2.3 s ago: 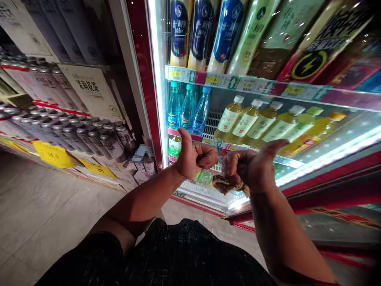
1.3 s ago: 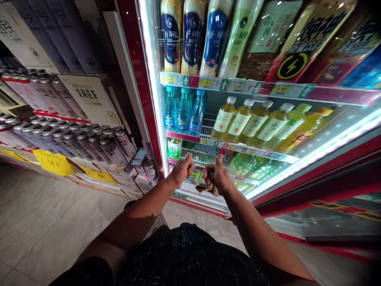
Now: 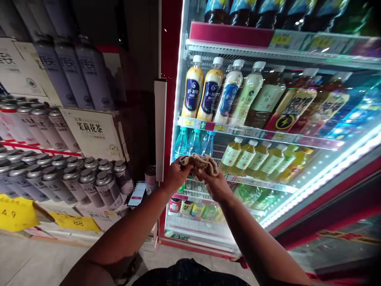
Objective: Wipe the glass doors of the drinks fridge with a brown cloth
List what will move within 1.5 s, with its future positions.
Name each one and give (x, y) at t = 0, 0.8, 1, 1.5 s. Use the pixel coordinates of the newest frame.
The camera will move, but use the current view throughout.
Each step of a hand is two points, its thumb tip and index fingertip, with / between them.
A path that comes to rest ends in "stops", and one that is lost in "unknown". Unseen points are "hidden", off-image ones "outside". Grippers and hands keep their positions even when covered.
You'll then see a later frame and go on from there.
brown cloth: (199, 164) (239, 14) outside outside
left hand: (195, 165)/(191, 161) (192, 84)/(197, 56) (189, 53)/(191, 11) (189, 5)/outside
right hand: (198, 171)/(199, 156) (240, 30)/outside (209, 23)/outside outside

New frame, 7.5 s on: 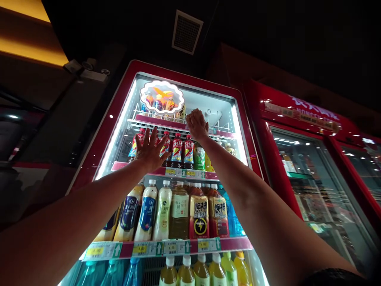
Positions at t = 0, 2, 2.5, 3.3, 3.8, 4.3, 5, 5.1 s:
brown cloth: (195, 116) (120, 104) (136, 108) (169, 115) (194, 119) (212, 124) (239, 132) (242, 133)
left hand: (170, 152)/(166, 136) (122, 150)/(125, 136) (120, 151)/(125, 138) (150, 151)/(145, 139) (168, 152)/(163, 145) (180, 154)/(176, 142) (196, 161)/(190, 147) (199, 162)/(193, 147)
right hand: (190, 122)/(193, 115) (118, 110)/(119, 101) (129, 115)/(128, 106) (165, 121)/(165, 113) (192, 127)/(190, 118) (210, 132)/(208, 122) unknown

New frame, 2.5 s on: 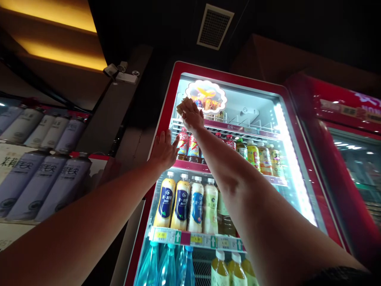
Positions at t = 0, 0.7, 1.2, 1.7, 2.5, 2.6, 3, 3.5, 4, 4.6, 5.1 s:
brown cloth: (186, 107) (217, 114) (241, 118) (260, 123) (290, 132) (294, 133) (298, 137) (293, 138) (284, 137) (257, 132) (245, 126)
left hand: (178, 148)/(178, 136) (205, 149)/(196, 137) (223, 150)/(213, 144) (234, 154)/(226, 141) (249, 161)/(239, 147) (252, 162)/(242, 147) (269, 166)/(266, 150) (267, 168)/(263, 152) (266, 171)/(263, 154) (241, 162)/(242, 149) (221, 156)/(221, 142)
right hand: (180, 114)/(177, 105) (213, 120)/(211, 112) (239, 126)/(235, 117) (259, 132)/(254, 121) unknown

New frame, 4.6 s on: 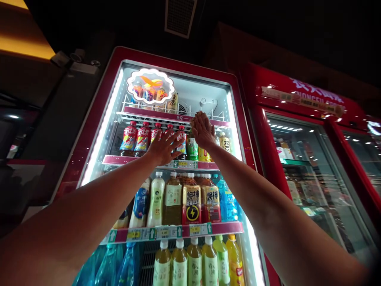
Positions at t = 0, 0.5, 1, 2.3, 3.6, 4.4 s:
brown cloth: (199, 122) (186, 116) (148, 116) (103, 110) (153, 122) (191, 124)
left hand: (180, 152)/(184, 140) (159, 149)/(162, 134) (137, 147)/(139, 132) (109, 153)/(100, 131) (148, 156)/(148, 137) (163, 157)/(162, 140)
right hand: (193, 127)/(195, 118) (175, 123)/(180, 114) (144, 124)/(147, 113) (103, 122)/(98, 110) (156, 131)/(151, 121) (188, 132)/(187, 120)

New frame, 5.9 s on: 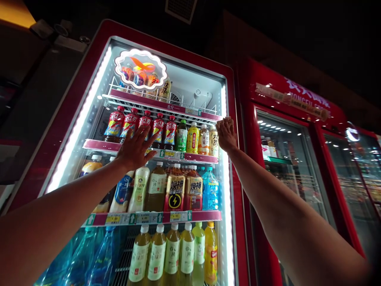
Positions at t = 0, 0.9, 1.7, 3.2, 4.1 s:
brown cloth: (225, 126) (224, 133) (181, 123) (109, 108) (79, 97)
left hand: (157, 151)/(159, 134) (155, 151)/(158, 136) (149, 148)/(144, 131) (89, 139)/(90, 122) (84, 141)/(67, 111)
right hand: (221, 129)/(222, 121) (214, 135)/(218, 128) (171, 131)/(175, 120) (100, 118)/(105, 105) (74, 111)/(75, 98)

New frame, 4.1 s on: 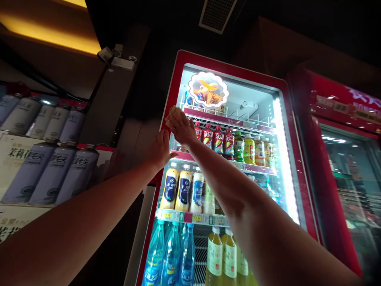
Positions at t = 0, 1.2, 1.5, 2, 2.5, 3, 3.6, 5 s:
brown cloth: (173, 118) (191, 132) (209, 133) (238, 136) (262, 142) (276, 144) (289, 150) (266, 153)
left hand: (179, 153)/(169, 130) (185, 156)/(180, 142) (203, 165)/(203, 149) (210, 167)/(203, 151) (216, 169)/(213, 152) (229, 172)/(219, 153) (235, 175)/(236, 158) (230, 176)/(233, 163)
right hand: (170, 129)/(168, 118) (189, 142)/(187, 131) (207, 143)/(204, 132) (234, 147)/(230, 135) (255, 151)/(256, 139) (273, 151)/(272, 141) (281, 154)/(283, 145) (258, 166)/(257, 152)

